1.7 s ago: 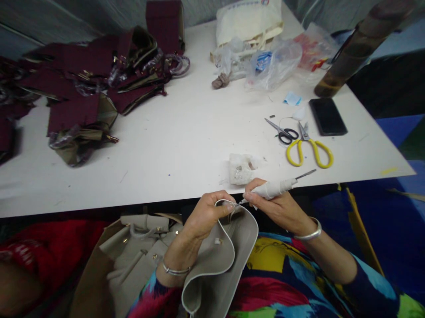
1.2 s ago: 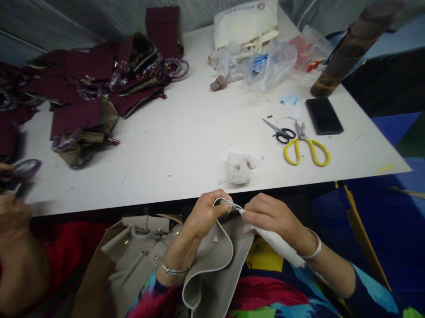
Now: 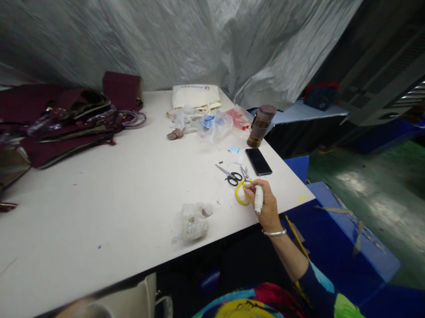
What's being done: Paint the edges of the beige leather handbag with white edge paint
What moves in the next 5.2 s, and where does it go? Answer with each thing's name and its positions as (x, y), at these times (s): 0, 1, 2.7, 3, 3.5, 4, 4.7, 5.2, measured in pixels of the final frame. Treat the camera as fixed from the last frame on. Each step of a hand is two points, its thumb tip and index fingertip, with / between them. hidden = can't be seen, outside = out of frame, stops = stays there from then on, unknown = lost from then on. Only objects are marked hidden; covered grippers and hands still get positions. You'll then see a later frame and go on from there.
white-wrapped edge paint applicator: (258, 199) (219, 216) (214, 261) (213, 262) (214, 261) (213, 262) (215, 261) (222, 229)
right hand: (247, 191)/(251, 186) (209, 213)/(212, 203) (202, 245)/(201, 245) (203, 245)/(200, 246) (208, 244)/(201, 245) (207, 243)/(200, 246) (206, 243)/(200, 242) (215, 222)/(211, 216)

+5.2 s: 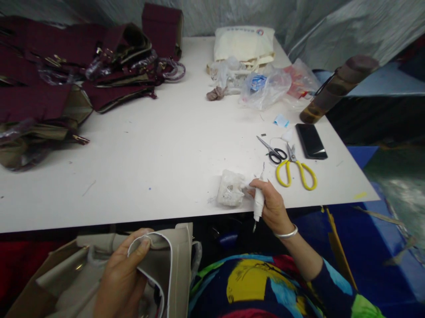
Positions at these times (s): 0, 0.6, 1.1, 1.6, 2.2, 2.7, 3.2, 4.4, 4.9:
beige leather handbag: (167, 269) (166, 280) outside outside outside outside outside outside outside
white-wrapped edge paint applicator: (259, 201) (258, 199) (283, 228) (294, 268) (287, 301) (246, 299) (227, 288) outside (237, 303)
left hand: (159, 238)/(150, 234) (160, 237)/(154, 233) (163, 244)/(160, 243) (166, 262)/(166, 259) unknown
right hand: (252, 193)/(249, 186) (249, 191)/(247, 180) (265, 205)/(274, 195) (269, 239)/(278, 231) (257, 278)/(259, 268) (227, 292)/(226, 276) (210, 291)/(209, 270) outside (207, 317)/(215, 296)

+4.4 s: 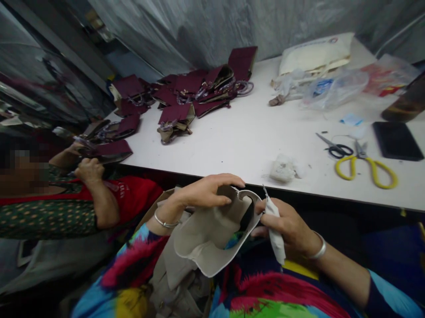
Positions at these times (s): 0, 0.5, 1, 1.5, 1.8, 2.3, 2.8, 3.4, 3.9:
beige leather handbag: (214, 231) (226, 216) (226, 219) (234, 221) (236, 223) (238, 230) (238, 234) (234, 233) (238, 231)
white-wrapped edge paint applicator: (275, 230) (282, 211) (280, 213) (282, 210) (281, 210) (280, 200) (268, 202) (279, 205) (289, 203)
left hand: (229, 199)/(245, 187) (248, 193)/(252, 188) (250, 188)/(253, 190) (251, 182)/(252, 184) (252, 183)/(253, 184) (250, 190)/(251, 193) (255, 193)/(256, 197) (256, 193)/(254, 192) (264, 191)/(259, 190)
right hand: (254, 232)/(259, 229) (260, 214)/(268, 200) (259, 216)/(268, 202) (261, 214)/(267, 200) (262, 211)/(267, 200) (262, 197)/(269, 188) (253, 198)/(261, 190) (259, 194)/(265, 190) (265, 191)/(272, 187)

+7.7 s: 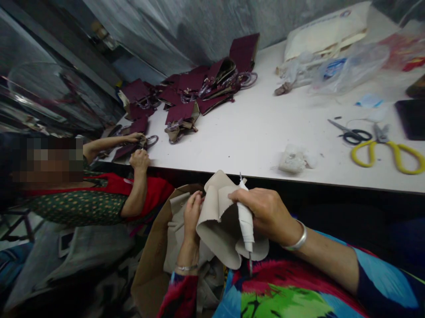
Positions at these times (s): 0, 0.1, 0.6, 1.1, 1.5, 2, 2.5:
beige leather handbag: (224, 223) (225, 218) (219, 234) (250, 228) (254, 225) (255, 231) (263, 223)
white-wrapped edge paint applicator: (246, 219) (245, 212) (266, 185) (285, 214) (282, 205) (298, 209) (300, 197)
right hand: (242, 203)/(233, 203) (243, 198)/(234, 197) (251, 180)/(248, 175) (265, 213)/(268, 198) (264, 200)/(271, 192) (274, 200)/(277, 193) (282, 188)/(289, 183)

